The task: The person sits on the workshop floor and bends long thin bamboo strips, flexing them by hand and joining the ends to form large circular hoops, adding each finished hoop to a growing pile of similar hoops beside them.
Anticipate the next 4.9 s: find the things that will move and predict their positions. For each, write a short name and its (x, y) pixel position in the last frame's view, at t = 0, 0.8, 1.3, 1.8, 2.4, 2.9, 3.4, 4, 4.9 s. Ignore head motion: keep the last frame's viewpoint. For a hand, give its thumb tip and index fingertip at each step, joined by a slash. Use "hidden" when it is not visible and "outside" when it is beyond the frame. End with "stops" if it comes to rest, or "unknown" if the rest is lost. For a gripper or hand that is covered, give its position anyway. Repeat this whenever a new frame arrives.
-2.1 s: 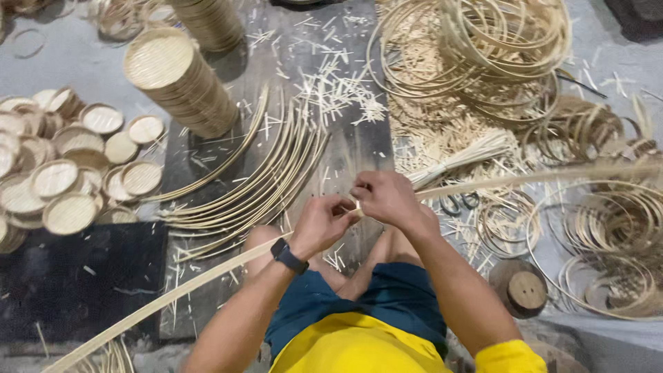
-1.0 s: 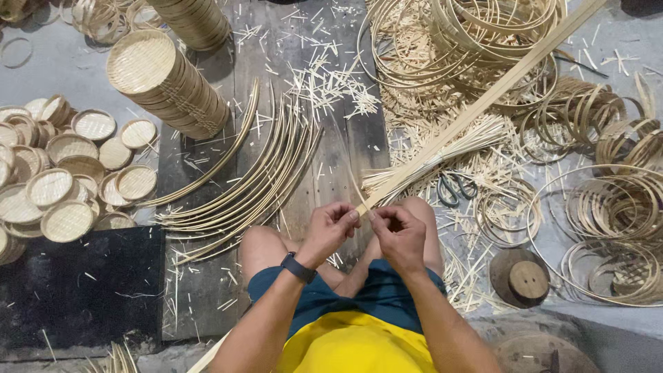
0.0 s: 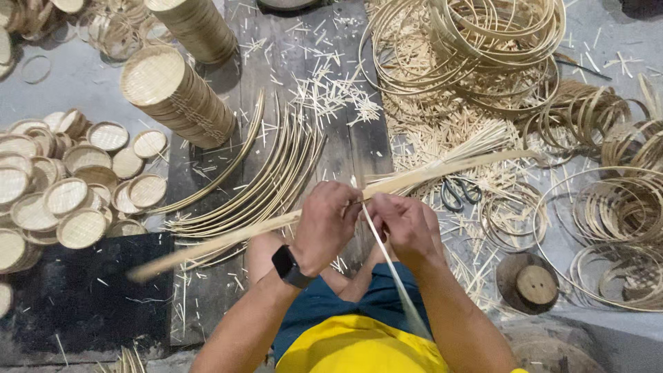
long flat bamboo hoop strip: (352, 197) (363, 186) (376, 202) (372, 201) (360, 202) (356, 200) (347, 189) (412, 235) (324, 267)
thin pale bamboo binding strip: (385, 254) (364, 257) (360, 201) (369, 203) (356, 204) (345, 211) hidden hidden (324, 267)
left hand: (359, 204)/(355, 198) (351, 196)/(351, 185) (373, 213)/(357, 207) (367, 208)/(356, 211) (353, 209)/(342, 216) (347, 208)/(338, 215) (331, 200)/(333, 206) (321, 255)/(319, 252) (111, 217)/(135, 235)
right hand: (379, 201)/(369, 223) (365, 252)/(366, 254) (363, 197)/(368, 190) (371, 201)/(361, 193) (352, 222)/(347, 214) (336, 214)/(329, 207) (458, 184)/(458, 177) (657, 136)/outside (484, 120)/(483, 114)

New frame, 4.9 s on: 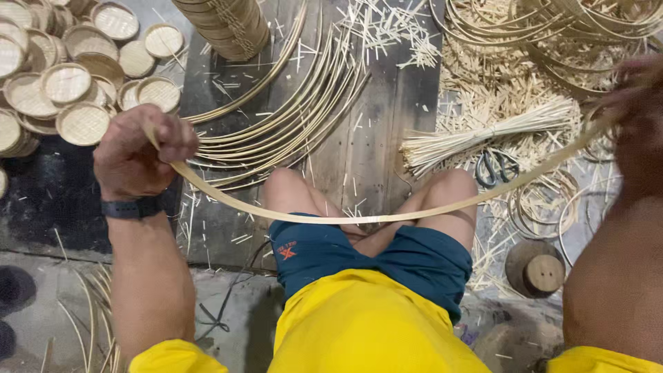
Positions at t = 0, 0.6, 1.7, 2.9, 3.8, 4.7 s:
long flat bamboo hoop strip: (368, 220) (358, 205) (367, 207) (406, 143) stops
thin pale bamboo binding strip: (368, 220) (381, 222) hidden hidden hidden hidden
thin pale bamboo binding strip: hidden hidden (410, 209) (392, 187) (382, 196) (382, 200)
left hand: (136, 114)/(162, 141) (358, 163)/(352, 178) (353, 200)/(361, 205) (364, 191)/(373, 188) (365, 196)/(372, 196) (367, 196)/(372, 202)
right hand: (587, 90)/(591, 82) (414, 182)/(382, 181) (412, 211)/(404, 193) (400, 197)/(401, 195) (392, 202)/(392, 207) (391, 205)/(391, 212)

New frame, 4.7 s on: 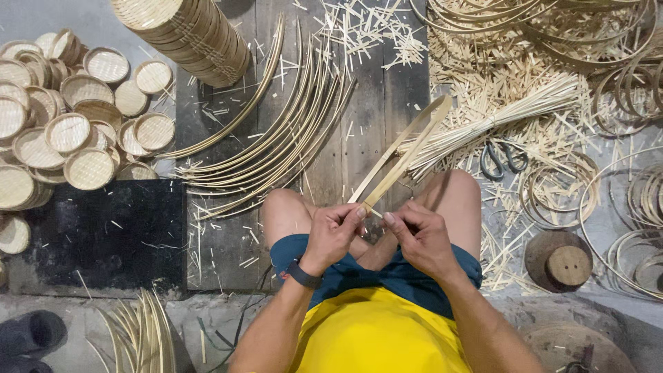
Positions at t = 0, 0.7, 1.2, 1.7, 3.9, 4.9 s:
long flat bamboo hoop strip: (399, 155) (403, 155) (402, 156) (403, 157) (418, 175) (421, 163)
thin pale bamboo binding strip: (378, 213) (378, 212) (375, 214) (375, 205) (367, 221) (372, 211)
left hand: (363, 211)/(370, 215) (362, 211)/(370, 214) (363, 213)/(369, 223) (366, 211)/(372, 212) (355, 229)/(361, 235) (358, 226)/(366, 227)
right hand: (387, 218)/(389, 224) (388, 217)/(390, 219) (386, 218)/(388, 216) (390, 199)/(393, 184) (388, 188)/(387, 185) (413, 177)/(381, 193)

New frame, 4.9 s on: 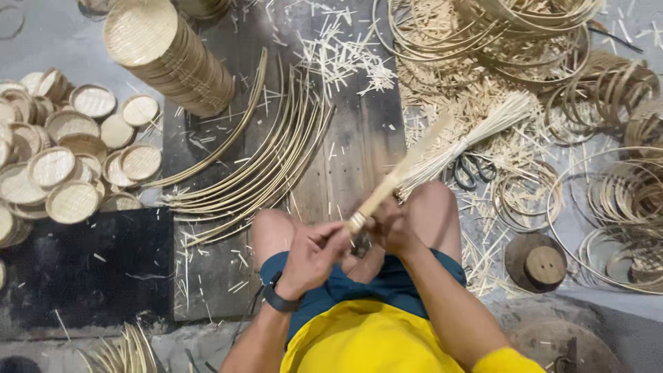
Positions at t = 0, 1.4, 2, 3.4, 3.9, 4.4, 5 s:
long flat bamboo hoop strip: (399, 174) (322, 143) (368, 302) (353, 278) (258, 237) (259, 246) (265, 243)
thin pale bamboo binding strip: (357, 222) (305, 230) (343, 207) (350, 198) (370, 198) (367, 204) (368, 210)
left hand: (345, 237)/(353, 238) (307, 240)/(301, 234) (351, 215)/(348, 207) (349, 204)/(347, 200) (369, 191)/(375, 184) (356, 178)/(374, 191) (368, 186)/(372, 197)
right hand: (393, 188)/(365, 205) (297, 221)/(298, 224) (343, 198)/(348, 194) (360, 200)/(358, 195) (376, 201)/(376, 198) (377, 210)/(379, 202) (375, 210)/(377, 210)

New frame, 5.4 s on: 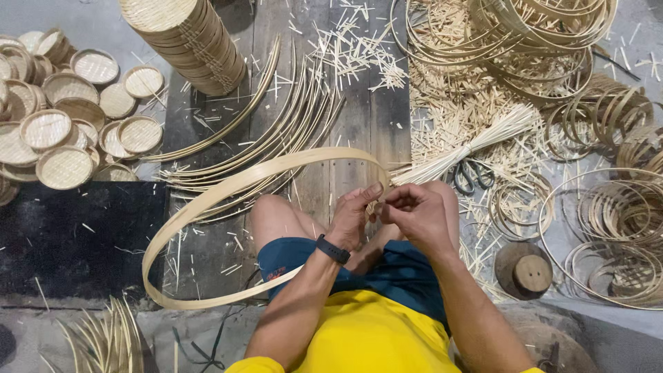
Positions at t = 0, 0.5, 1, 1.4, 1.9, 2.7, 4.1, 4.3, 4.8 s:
long flat bamboo hoop strip: (264, 228) (265, 223) (269, 215) (279, 190) (280, 190) (286, 190) (433, 167) (430, 181) (430, 207)
thin pale bamboo binding strip: (374, 207) (377, 211) (386, 209) (387, 213) (388, 211) (396, 210) (327, 147) (329, 159) (344, 182)
left hand: (376, 185)/(378, 196) (380, 192)/(387, 200) (384, 196)/(394, 204) (383, 204)/(393, 218) (386, 207)/(385, 223) (390, 214)/(387, 232) (313, 150)/(317, 156) (321, 161)/(320, 166) (334, 172)/(339, 176)
right hand: (383, 208)/(387, 201) (382, 214)/(388, 205) (387, 216)/(395, 209) (391, 212)/(385, 201) (392, 211)/(380, 203) (398, 219)/(385, 211) (340, 140)/(334, 135) (341, 157)/(336, 153) (370, 171)/(376, 177)

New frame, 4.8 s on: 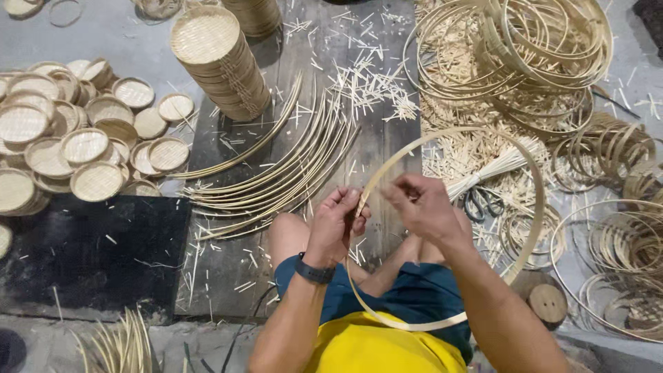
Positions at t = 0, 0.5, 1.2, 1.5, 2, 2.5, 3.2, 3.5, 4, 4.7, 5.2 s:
long flat bamboo hoop strip: (445, 228) (450, 228) (449, 228) (449, 231) (459, 236) (462, 252) (446, 238) (397, 179) (472, 236) (469, 254) (462, 261)
left hand: (353, 192)/(357, 196) (361, 205)/(366, 199) (365, 205)/(369, 199) (359, 210)/(365, 204) (358, 209)/(375, 220) (339, 177)/(369, 219) (337, 191)/(343, 207) (291, 184)/(304, 203) (369, 185)/(373, 205) (371, 209)/(379, 224) (365, 185)/(367, 213)
right hand: (387, 192)/(392, 199) (383, 203)/(379, 205) (381, 216)/(383, 206) (418, 172)/(420, 168) (376, 219)/(397, 192) (370, 215)/(385, 196) (444, 146)/(458, 133) (502, 162)/(494, 159) (421, 169)/(448, 149) (397, 201)/(428, 178) (379, 200)/(407, 187)

